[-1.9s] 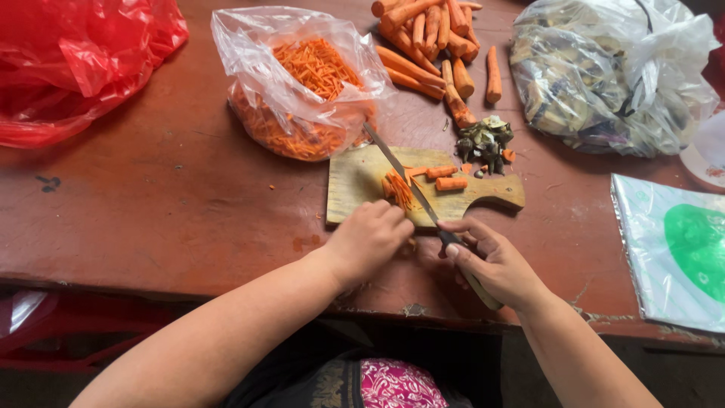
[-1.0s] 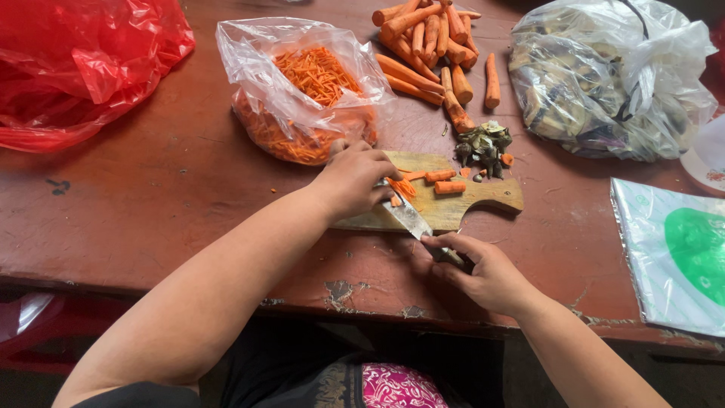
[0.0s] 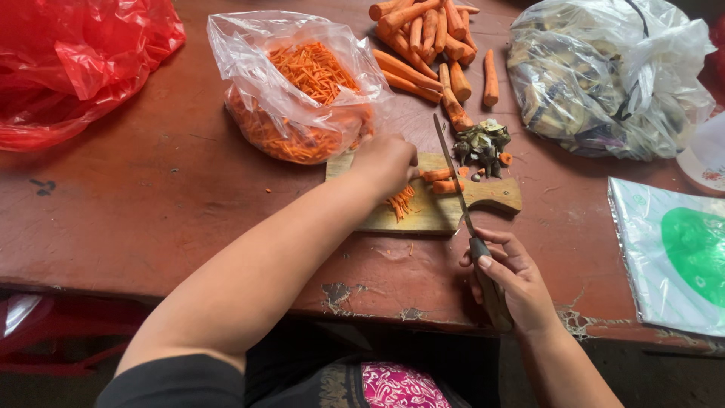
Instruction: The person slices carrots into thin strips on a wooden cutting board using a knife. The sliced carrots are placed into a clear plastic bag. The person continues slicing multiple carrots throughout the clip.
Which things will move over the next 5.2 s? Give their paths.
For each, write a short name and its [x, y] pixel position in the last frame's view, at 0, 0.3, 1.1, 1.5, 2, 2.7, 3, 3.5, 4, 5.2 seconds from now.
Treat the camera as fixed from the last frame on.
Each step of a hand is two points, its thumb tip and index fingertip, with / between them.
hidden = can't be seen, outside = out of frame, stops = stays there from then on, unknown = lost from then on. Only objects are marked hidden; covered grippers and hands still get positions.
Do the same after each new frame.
knife with wooden handle: [470, 227] [475, 233] [425, 255] [423, 250] [417, 258] [413, 244] [410, 248] [409, 244] [409, 246] [417, 237]
flat carrot slice: [417, 175] [409, 180] [385, 195] [373, 202] [382, 206] hidden hidden hidden hidden hidden
left hand: [415, 174]/[410, 167] [415, 173]/[410, 163] [370, 197]/[369, 188] [370, 197]/[366, 187] [377, 209]/[374, 201] [378, 210]/[372, 208] [377, 210]/[373, 208] [376, 210]/[372, 206] [376, 210]/[372, 207] [377, 213]/[390, 184]
right hand: [483, 260]/[476, 234] [492, 266]/[482, 239] [452, 278]/[435, 254] [441, 276]/[429, 250] [431, 285]/[417, 247] [432, 271]/[418, 238] [430, 279]/[415, 243] [430, 273]/[416, 239] [428, 276]/[412, 241] [434, 283]/[421, 248]

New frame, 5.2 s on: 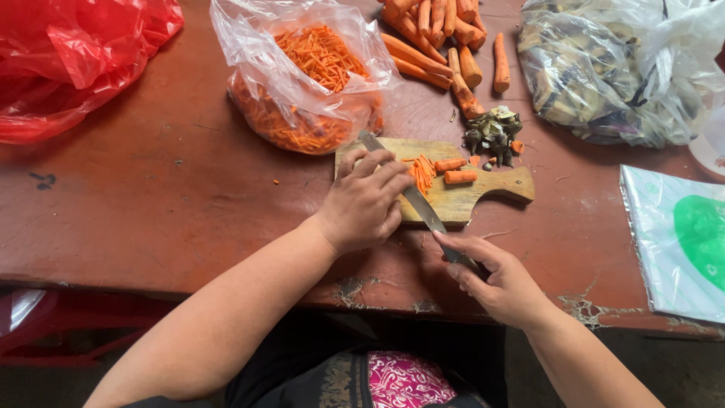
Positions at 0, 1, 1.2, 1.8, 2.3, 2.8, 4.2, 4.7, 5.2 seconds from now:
knife with wooden handle: [436, 227] [514, 216] [513, 216] [511, 215] [508, 216] [508, 216] [509, 214] [506, 217] [504, 219]
bunch of thin carrot strips: [420, 173] [426, 175] [422, 178] [424, 186] [429, 187] hidden hidden hidden hidden
left hand: [397, 202]/[411, 172] [436, 176]/[428, 165] [437, 184]/[429, 160] [426, 210]/[430, 171] [434, 197]/[444, 161] [433, 184]/[424, 178] [370, 7]/outside [410, 194]/[412, 194] [414, 196]/[413, 196]
right hand: [453, 272]/[440, 238] [521, 255]/[520, 218] [521, 255]/[519, 217] [519, 256]/[518, 218] [519, 258]/[518, 218] [519, 257]/[516, 218] [519, 253]/[517, 214] [518, 258]/[515, 219] [517, 259]/[513, 220]

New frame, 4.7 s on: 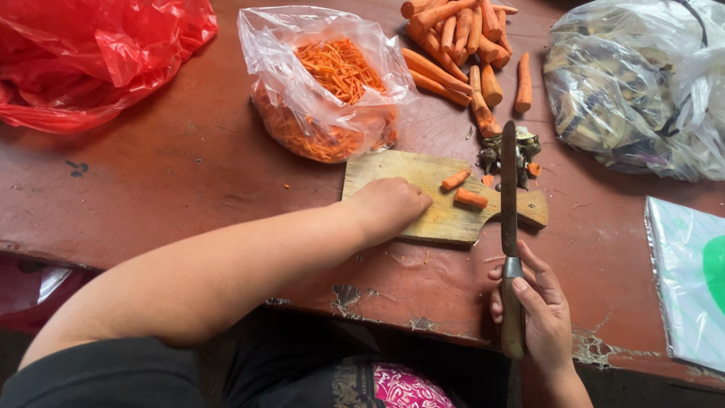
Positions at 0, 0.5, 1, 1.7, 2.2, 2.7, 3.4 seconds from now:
narrow short carrot piece: [455, 179] [455, 179] [455, 179] [455, 179] [465, 177] [458, 176] [433, 170]
left hand: [413, 210]/[416, 209] [417, 212]/[417, 212] [425, 191]/[426, 190] [347, 42]/[354, 39] [462, 170]/[470, 167] [475, 160]/[477, 159] [437, 174]/[441, 165]

